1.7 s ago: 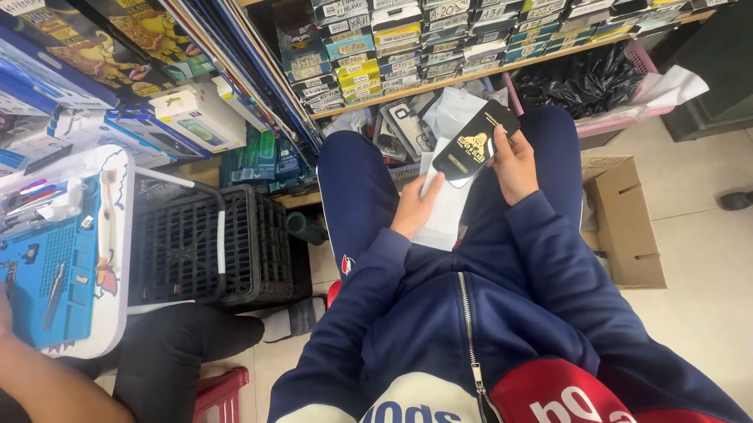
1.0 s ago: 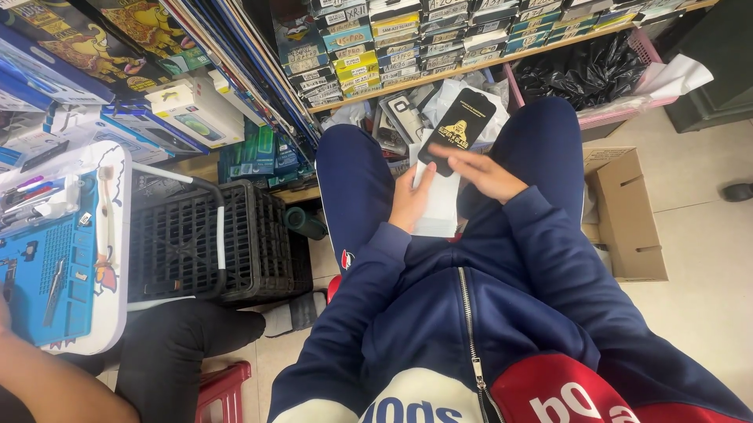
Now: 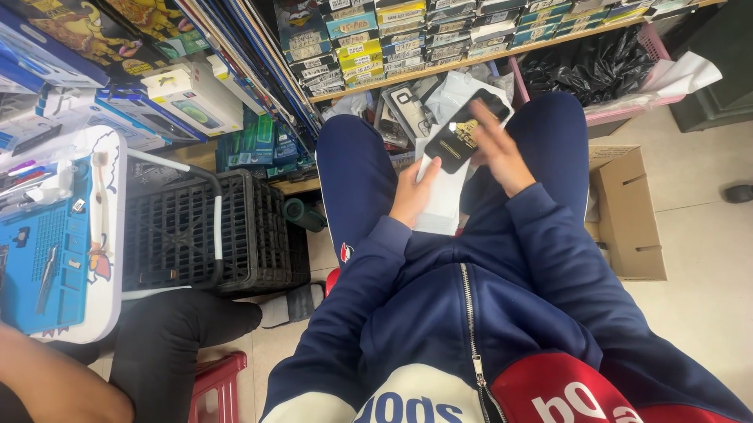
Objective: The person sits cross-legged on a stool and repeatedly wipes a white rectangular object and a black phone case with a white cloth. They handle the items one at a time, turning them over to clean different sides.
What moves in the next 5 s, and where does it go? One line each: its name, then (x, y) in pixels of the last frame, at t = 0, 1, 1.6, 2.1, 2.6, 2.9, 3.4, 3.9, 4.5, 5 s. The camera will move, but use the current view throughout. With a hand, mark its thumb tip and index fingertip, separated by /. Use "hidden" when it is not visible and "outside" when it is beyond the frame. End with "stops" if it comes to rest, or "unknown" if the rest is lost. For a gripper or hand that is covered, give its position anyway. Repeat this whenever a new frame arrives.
black screen protector with gold print: (466, 130) (466, 131) (467, 132) (462, 129) (456, 124) (462, 132) (455, 125) (441, 121) (458, 129) (464, 135)
left hand: (447, 155)/(446, 174) (442, 154)/(444, 168) (440, 159)/(443, 164) (437, 158)/(441, 169) (434, 155)/(439, 168) (441, 154)/(444, 170) (434, 151)/(438, 165) (422, 149)/(430, 159) (437, 153)/(440, 168) (443, 155)/(446, 169)
right hand: (476, 128)/(472, 105) (446, 161)/(432, 145) (444, 164)/(431, 147) (436, 176)/(425, 147) (441, 167)/(432, 139) (478, 125)/(490, 98) (451, 146)/(446, 122) (436, 169)/(423, 159) (444, 159)/(437, 134) (472, 129)/(475, 101)

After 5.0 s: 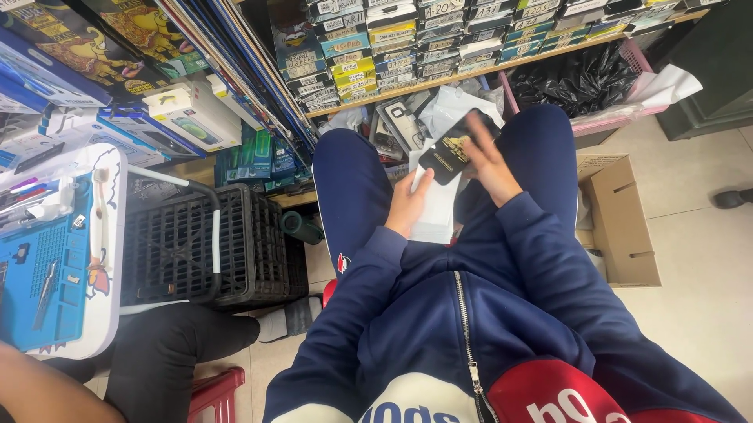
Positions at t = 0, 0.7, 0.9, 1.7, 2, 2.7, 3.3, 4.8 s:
black screen protector with gold print: (458, 146) (457, 145) (456, 142) (450, 140) (436, 135) (457, 144) (459, 148) (460, 142)
left hand: (437, 166)/(440, 179) (434, 164)/(437, 183) (432, 166)/(434, 183) (428, 164)/(433, 175) (418, 162)/(424, 166) (433, 164)/(438, 177) (436, 165)/(438, 182) (433, 166)/(436, 184)
right hand: (465, 140)/(467, 114) (448, 153)/(447, 128) (431, 179)/(420, 162) (465, 139)/(465, 117) (441, 163)/(431, 148) (464, 144)/(465, 119) (472, 138)/(483, 110) (482, 130)/(488, 117)

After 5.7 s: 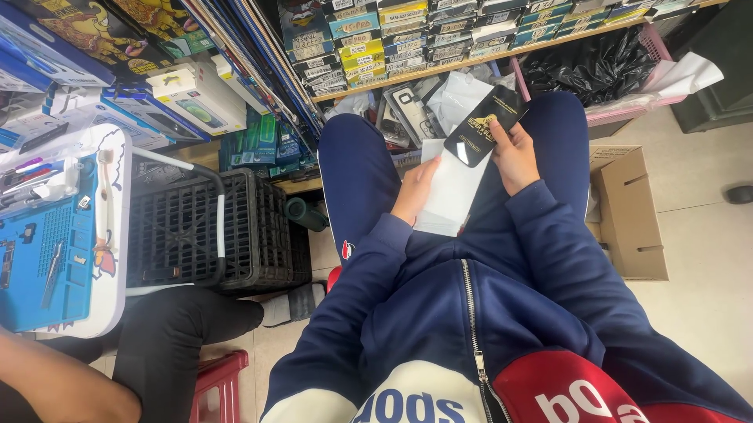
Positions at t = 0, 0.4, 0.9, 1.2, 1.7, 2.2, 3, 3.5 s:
black screen protector with gold print: (484, 126) (488, 124) (483, 121) (467, 136) (466, 140) (463, 141) (453, 142) (443, 147)
white translucent sleeve: (453, 186) (445, 193) (447, 194) (448, 195) (447, 195) (444, 196) (443, 196) (438, 196)
stack of white sleeves: (437, 220) (427, 155) (426, 153) (427, 153) (426, 153) (425, 152) (418, 153) (414, 151)
right hand: (491, 115)/(485, 117) (495, 115)/(492, 115) (488, 117)/(484, 117) (463, 133)/(467, 120) (480, 129)/(488, 105) (479, 133)/(485, 108) (466, 141)/(463, 123) (458, 143)/(453, 145)

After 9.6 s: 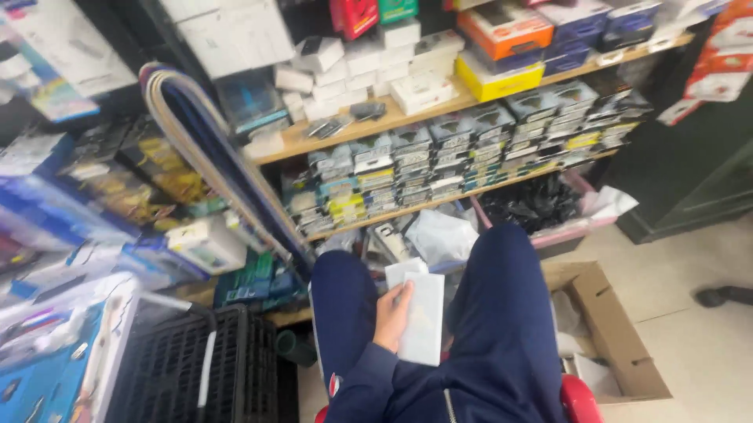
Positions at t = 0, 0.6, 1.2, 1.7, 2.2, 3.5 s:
white translucent sleeve: (421, 317) (429, 326) (544, 259) (612, 361) hidden hidden
stack of white sleeves: (400, 274) (410, 281) (428, 319) (434, 321) (433, 313) (418, 339)
left hand: (411, 287)/(417, 290) (424, 291)/(424, 291) (433, 300)/(443, 299) (443, 308)/(450, 303) (434, 305)/(443, 296) (428, 298)/(424, 297)
right hand: (560, 374)/(556, 393) (446, 284)/(447, 286) (577, 251)/(578, 256) (627, 364)/(634, 362) (581, 352)/(585, 347) (453, 268)/(445, 271)

